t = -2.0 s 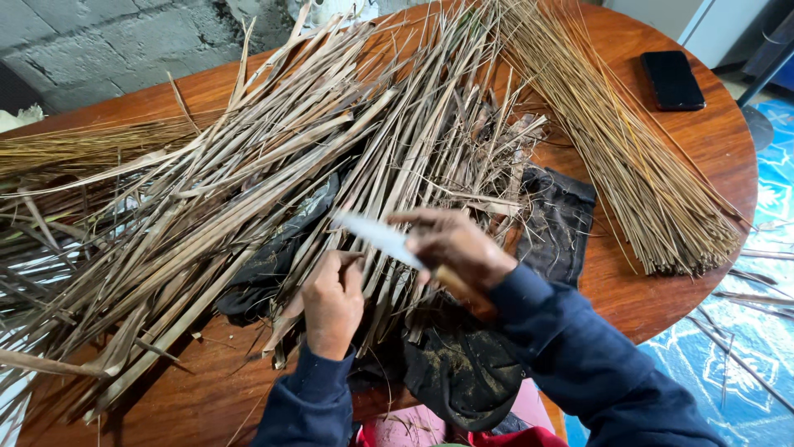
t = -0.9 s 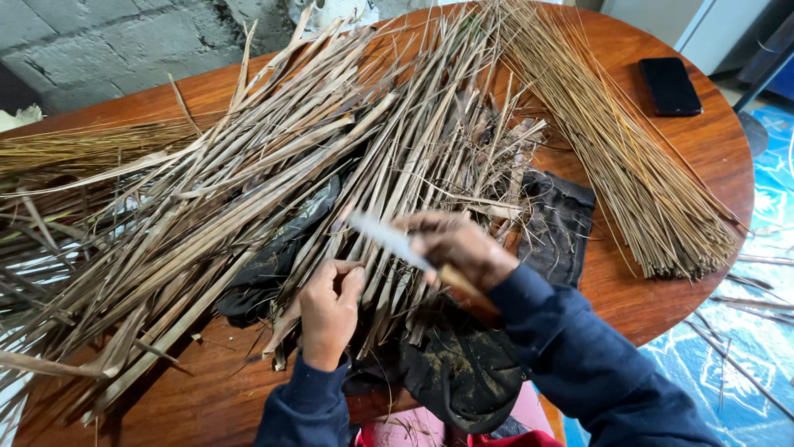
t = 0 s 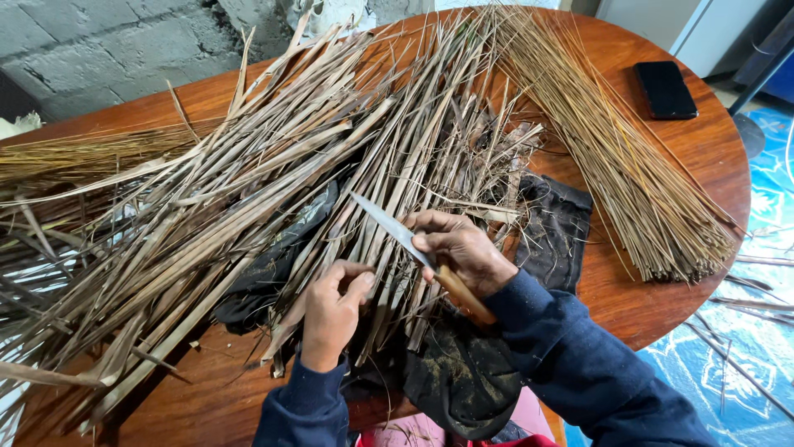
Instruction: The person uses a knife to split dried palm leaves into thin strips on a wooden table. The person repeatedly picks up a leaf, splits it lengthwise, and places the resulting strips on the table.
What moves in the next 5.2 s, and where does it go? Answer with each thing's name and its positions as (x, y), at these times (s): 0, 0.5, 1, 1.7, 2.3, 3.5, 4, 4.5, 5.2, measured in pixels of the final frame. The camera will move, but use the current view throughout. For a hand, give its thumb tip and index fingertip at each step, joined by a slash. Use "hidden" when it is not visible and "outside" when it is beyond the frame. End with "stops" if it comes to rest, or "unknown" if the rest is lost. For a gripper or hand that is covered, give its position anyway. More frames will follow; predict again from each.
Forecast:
wooden-handled knife: (424, 258) (412, 276) (422, 263) (438, 246) (417, 276) (411, 281) (419, 275) (407, 290) (415, 270)
thin palm leaf midrib: (375, 271) (377, 262) (393, 267) (371, 281) (391, 271) (383, 277) (389, 273) (373, 281) (383, 262)
left hand: (373, 276)/(373, 275) (379, 264)/(383, 264) (389, 271)/(392, 273) (363, 286)/(370, 281) (385, 275)/(388, 277) (382, 278)/(386, 277) (384, 277)/(386, 278) (371, 279)/(372, 275) (373, 265)/(379, 259)
right hand: (415, 242)/(404, 226) (400, 261)/(387, 247) (412, 250)/(404, 239) (440, 234)/(415, 210) (406, 263)/(398, 255) (403, 265)/(393, 254) (412, 256)/(399, 247) (397, 269)/(385, 259) (408, 249)/(394, 233)

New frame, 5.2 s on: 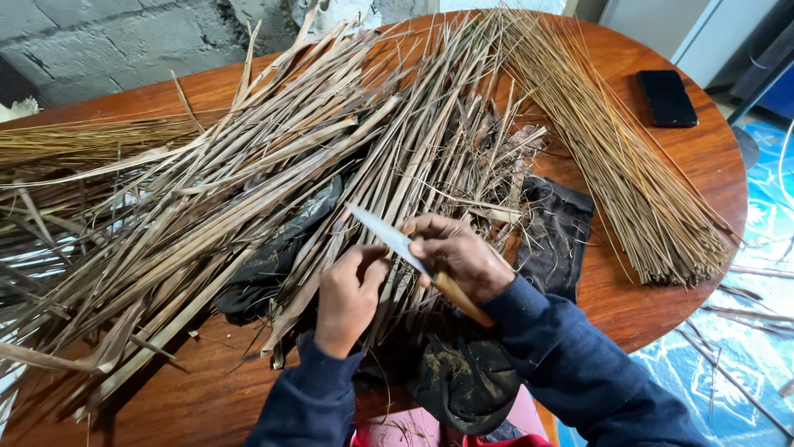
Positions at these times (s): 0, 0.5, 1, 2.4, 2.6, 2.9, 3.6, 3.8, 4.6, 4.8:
wooden-handled knife: (422, 266) (420, 276) (436, 259) (497, 198) (467, 223) (423, 277) (431, 264) (430, 265) (456, 235) (484, 205)
thin palm leaf midrib: (390, 257) (389, 264) (405, 265) (341, 271) (359, 266) (383, 265) (410, 259) (410, 262) (378, 302) (365, 311)
left hand: (380, 260)/(386, 254) (385, 261)/(396, 264) (399, 263)/(403, 264) (331, 274)/(334, 277) (353, 270)/(356, 269) (390, 260)/(395, 259) (408, 261)/(406, 264) (408, 264)/(406, 268) (372, 305)/(373, 314) (356, 311)/(358, 320)
right hand: (415, 244)/(402, 228) (409, 259)/(401, 245) (425, 245)/(419, 233) (495, 179)/(492, 164) (466, 204)/(459, 183) (416, 267)/(398, 244) (420, 248)/(422, 242) (420, 248)/(426, 246) (448, 217)/(457, 214) (482, 191)/(485, 187)

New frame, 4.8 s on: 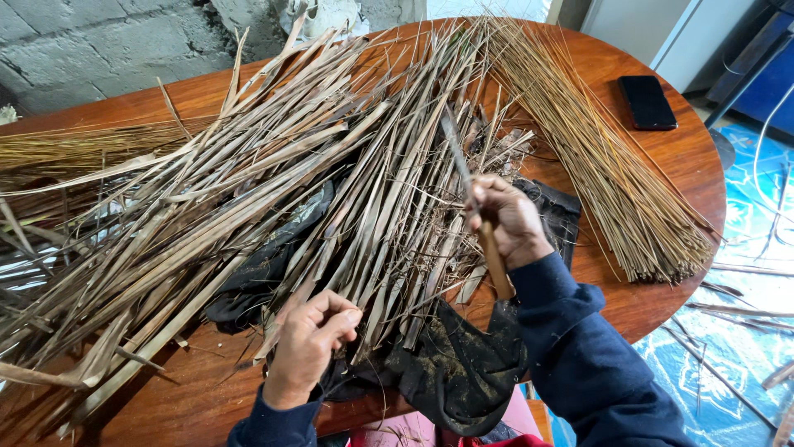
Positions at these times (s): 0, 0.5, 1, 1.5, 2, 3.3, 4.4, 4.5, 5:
wooden-handled knife: (476, 205) (418, 269) (442, 245) (415, 284) (428, 264) (414, 282) (444, 243) (447, 238) (467, 216)
thin palm leaf midrib: (361, 313) (388, 288) (392, 293) (389, 287) (398, 283) (392, 287) (393, 305) (395, 307) (390, 319)
left hand: (353, 313)/(355, 322) (380, 293)/(382, 293) (385, 301)/(386, 297) (380, 290)/(386, 290) (391, 285)/(398, 285) (389, 289)/(398, 279) (387, 306)/(394, 313) (388, 307)/(394, 315) (379, 316)/(386, 328)
right hand: (474, 191)/(477, 187) (410, 254)/(417, 250) (436, 227)/(442, 229) (405, 274)/(389, 265) (417, 249)/(416, 242) (408, 273)/(407, 272) (436, 225)/(441, 220) (440, 221)/(446, 215) (462, 198)/(468, 198)

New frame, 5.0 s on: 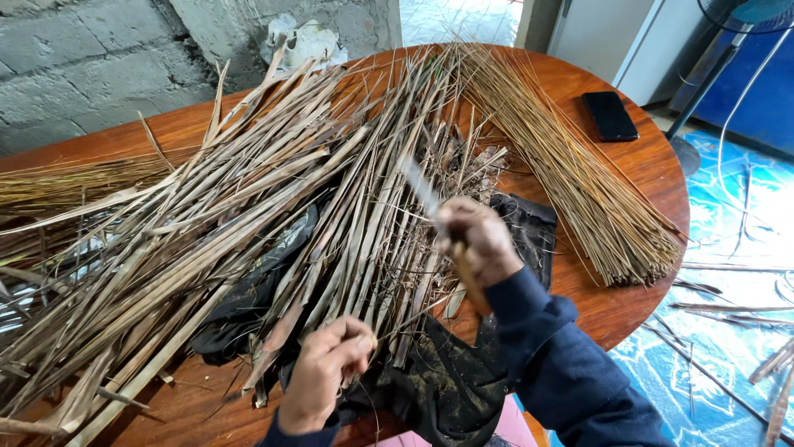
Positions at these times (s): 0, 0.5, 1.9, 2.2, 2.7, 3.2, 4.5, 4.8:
wooden-handled knife: (445, 233) (404, 305) (396, 316) (422, 270) (396, 300) (412, 293) (393, 301) (434, 249)
thin palm leaf midrib: (376, 340) (358, 311) (362, 319) (378, 314) (371, 304) stops
left hand: (365, 338)/(372, 349) (351, 316)/(357, 314) (367, 321)/(383, 304) (371, 319)/(378, 321) (364, 307)/(368, 310) (367, 310)/(370, 312) (364, 304)/(369, 307) (360, 309)/(367, 309)
right hand: (440, 216)/(445, 216) (396, 291)/(366, 274) (386, 306)/(376, 301) (416, 249)/(409, 246) (387, 284)/(385, 289) (401, 280)/(385, 268) (378, 284)/(381, 291) (425, 219)/(414, 215)

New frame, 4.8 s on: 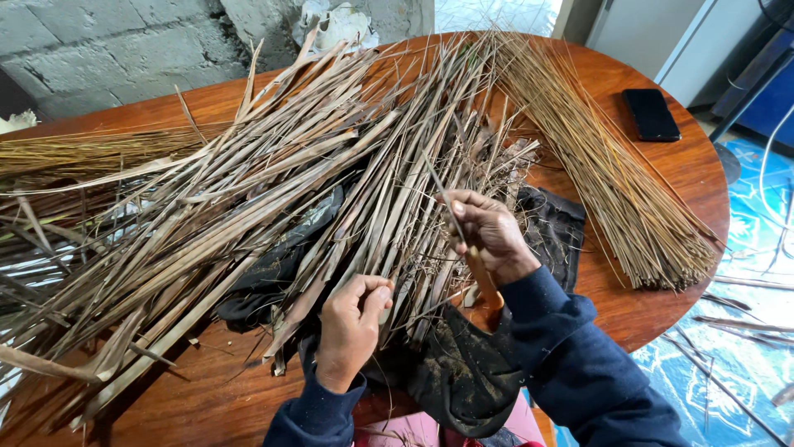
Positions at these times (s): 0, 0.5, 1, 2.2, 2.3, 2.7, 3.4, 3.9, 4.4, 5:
wooden-handled knife: (462, 236) (446, 243) (431, 237) (432, 235) (437, 232) (446, 230) (504, 193) (472, 213) (442, 244) (486, 204)
thin palm leaf midrib: (392, 286) (206, 249) (335, 195) (399, 219) (399, 216) (406, 217) (383, 221) (382, 208) (406, 226) (410, 230)
left hand: (384, 288)/(391, 289) (233, 259)/(220, 258) (330, 194)/(317, 202) (395, 229)/(401, 228) (396, 225)/(405, 225) (402, 224)/(404, 229) (375, 230)/(376, 235) (378, 210)/(384, 215) (405, 234)/(407, 235) (405, 232)/(413, 239)
right hand: (455, 206)/(444, 200) (435, 216)/(432, 214) (426, 224)/(422, 220) (422, 223)/(415, 212) (429, 217)/(422, 205) (432, 217)/(428, 206) (498, 171)/(499, 155) (465, 186)/(463, 175) (432, 221)/(423, 215) (474, 176)/(468, 166)

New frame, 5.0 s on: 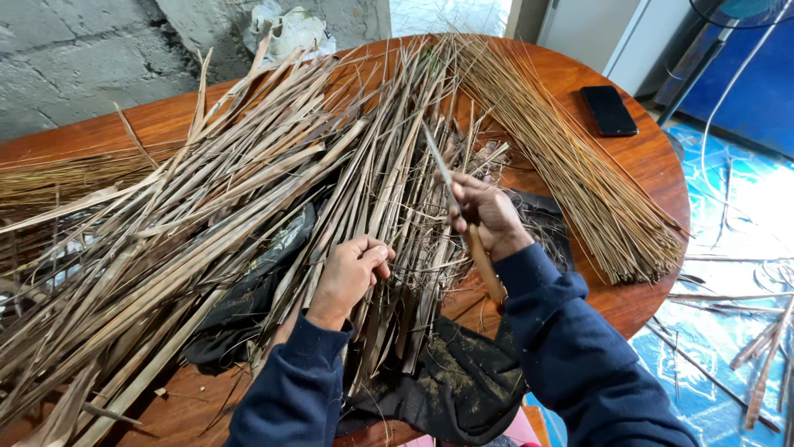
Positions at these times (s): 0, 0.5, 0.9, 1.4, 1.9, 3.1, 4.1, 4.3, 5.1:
wooden-handled knife: (463, 214) (426, 258) (476, 208) (420, 260) (471, 209) (447, 237) (435, 255) (467, 217) (456, 236)
right hand: (449, 186)/(442, 176) (413, 234)/(403, 230) (464, 179)/(459, 173) (407, 239)/(400, 236) (461, 186)/(460, 184) (431, 231)/(419, 209) (419, 232)/(414, 229) (454, 200)/(451, 198) (442, 211)/(441, 204)

